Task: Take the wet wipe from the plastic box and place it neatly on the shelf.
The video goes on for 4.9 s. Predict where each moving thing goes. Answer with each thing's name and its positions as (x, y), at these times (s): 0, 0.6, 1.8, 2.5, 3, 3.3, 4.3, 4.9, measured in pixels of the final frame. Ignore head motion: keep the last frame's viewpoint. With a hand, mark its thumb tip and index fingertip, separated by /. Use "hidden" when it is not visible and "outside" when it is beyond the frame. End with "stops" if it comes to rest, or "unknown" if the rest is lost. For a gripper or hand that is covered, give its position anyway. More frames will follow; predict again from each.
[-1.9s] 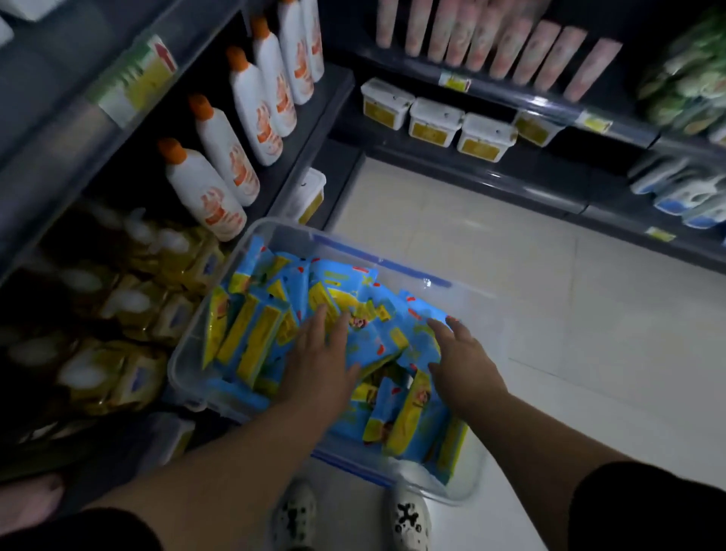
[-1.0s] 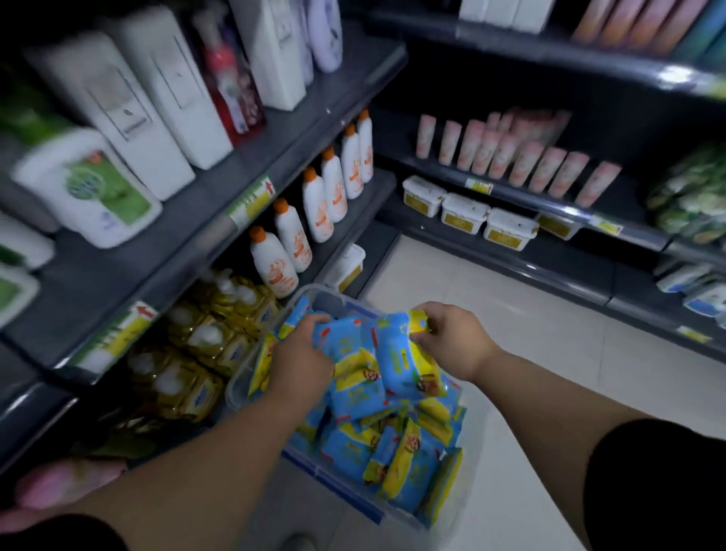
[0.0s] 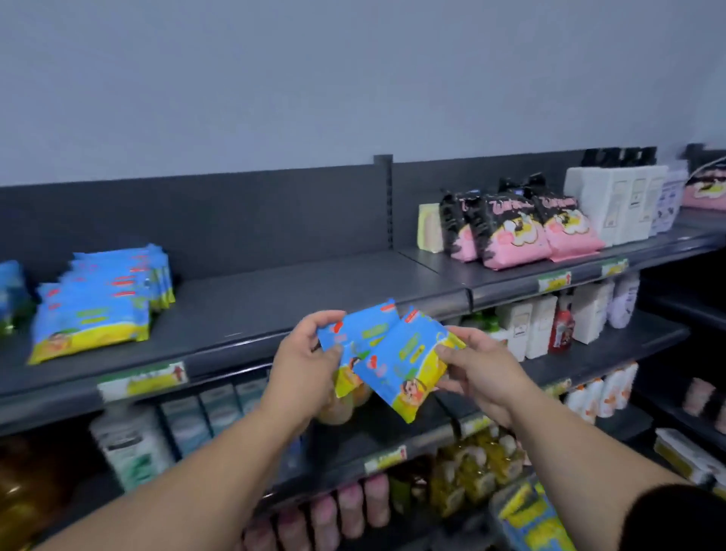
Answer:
blue and yellow wet wipe pack: (357, 339) (39, 341) hidden hidden hidden hidden hidden hidden
blue and yellow wet wipe pack: (408, 364) (200, 309) (113, 325) stops
left hand: (337, 351)/(348, 323) (8, 336)/(5, 304) (65, 342)/(29, 274) (131, 320)/(120, 269) (363, 364)/(360, 309) (538, 404)/(526, 350) outside/(604, 540) outside
right hand: (436, 350)/(437, 335) (184, 310)/(191, 279) (76, 329)/(106, 283) (166, 311)/(208, 276) (402, 365)/(441, 330) (588, 423)/(626, 389) outside outside

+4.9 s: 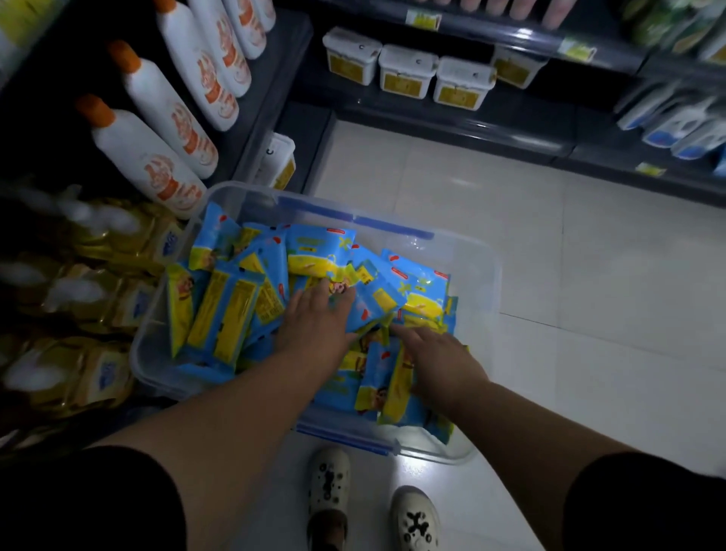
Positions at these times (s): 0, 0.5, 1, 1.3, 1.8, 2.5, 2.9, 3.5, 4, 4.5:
blue and yellow wet wipe pack: (403, 389) (405, 397) (407, 382) (445, 374) hidden hidden hidden hidden hidden hidden
left hand: (358, 325)/(350, 276) (362, 350)/(373, 299) (320, 341)/(347, 320) (297, 335)/(314, 286) unknown
right hand: (411, 368)/(389, 316) (412, 372)/(393, 361) (423, 361)/(407, 346) (465, 350)/(450, 329) unknown

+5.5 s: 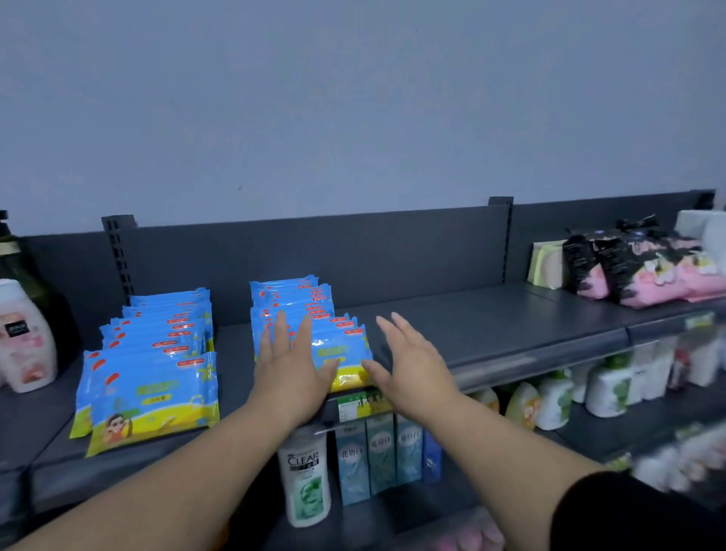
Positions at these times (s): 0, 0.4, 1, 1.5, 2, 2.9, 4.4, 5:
left hand: (336, 351)/(302, 306) (538, 385)/(498, 325) outside outside outside outside outside (725, 334)/outside
right hand: (364, 358)/(378, 311) (560, 395)/(574, 337) outside outside outside outside outside outside

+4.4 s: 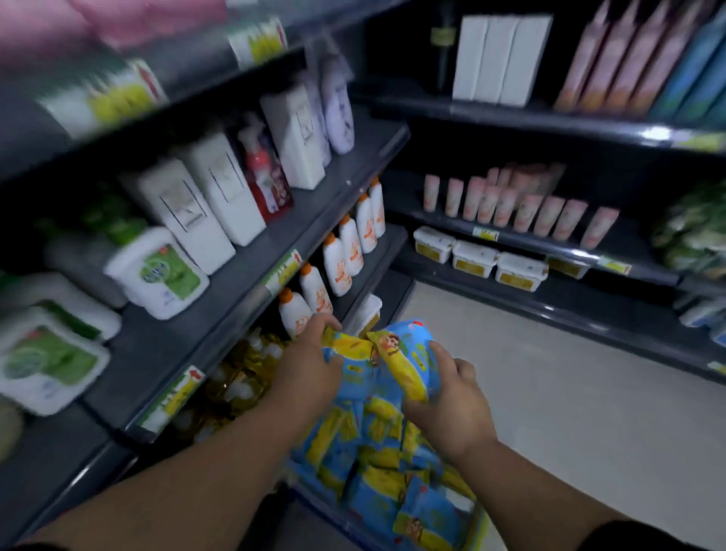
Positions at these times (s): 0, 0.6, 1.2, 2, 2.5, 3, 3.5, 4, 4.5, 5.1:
blue and yellow wet wipe pack: (407, 359) outside hidden hidden hidden hidden hidden hidden hidden hidden
right hand: (405, 401)/(428, 343) outside unknown

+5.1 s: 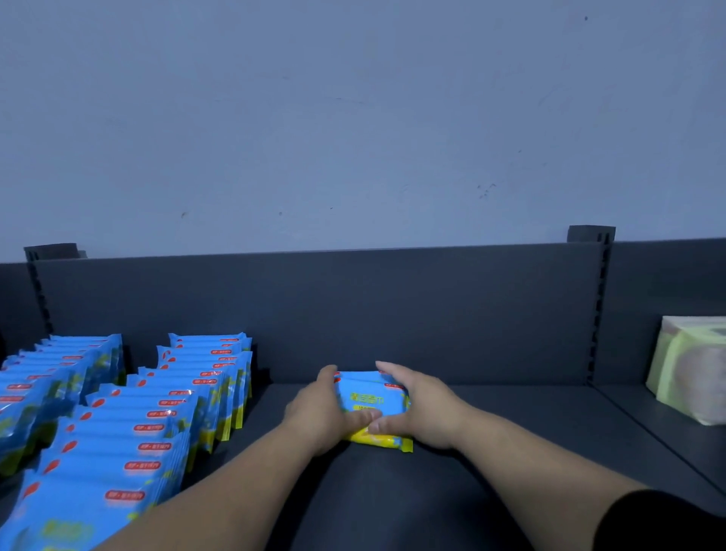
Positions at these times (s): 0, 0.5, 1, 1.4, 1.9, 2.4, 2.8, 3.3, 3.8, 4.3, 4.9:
blue and yellow wet wipe pack: (372, 409) (372, 388) (373, 385) (374, 375) (373, 373) (370, 362) stops
blue and yellow wet wipe pack: (377, 378) (367, 360) (364, 352) (367, 341) (369, 340) (366, 350) stops
left hand: (377, 410)/(334, 361) (371, 403)/(343, 342) (366, 402)/(357, 349) (359, 389)/(358, 341) (356, 384)/(350, 333) (394, 396)/(377, 330) outside/(512, 438) unknown
right hand: (368, 428)/(375, 358) (382, 407)/(372, 342) (381, 406)/(371, 339) (382, 393)/(378, 337) (381, 398)/(382, 337) (424, 411)/(442, 339) outside/(667, 518) unknown

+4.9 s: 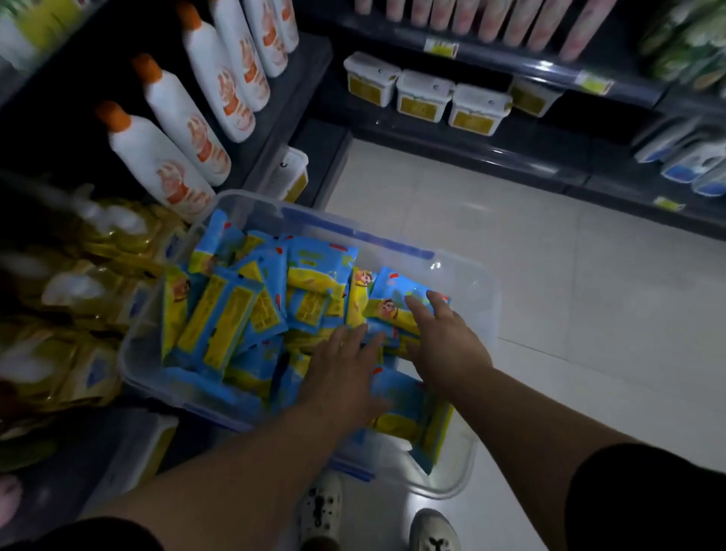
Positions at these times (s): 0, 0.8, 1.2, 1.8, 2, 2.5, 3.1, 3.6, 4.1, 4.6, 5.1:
blue and yellow wet wipe pack: (395, 403) (364, 357) (346, 368) hidden hidden hidden hidden hidden hidden hidden hidden
blue and yellow wet wipe pack: (399, 301) (388, 304) (374, 310) outside hidden hidden hidden hidden hidden hidden hidden
left hand: (393, 393)/(383, 321) (346, 331)/(354, 317) (332, 336)/(339, 320) unknown
right hand: (415, 345)/(406, 292) (401, 337)/(402, 296) (383, 351)/(388, 295) unknown

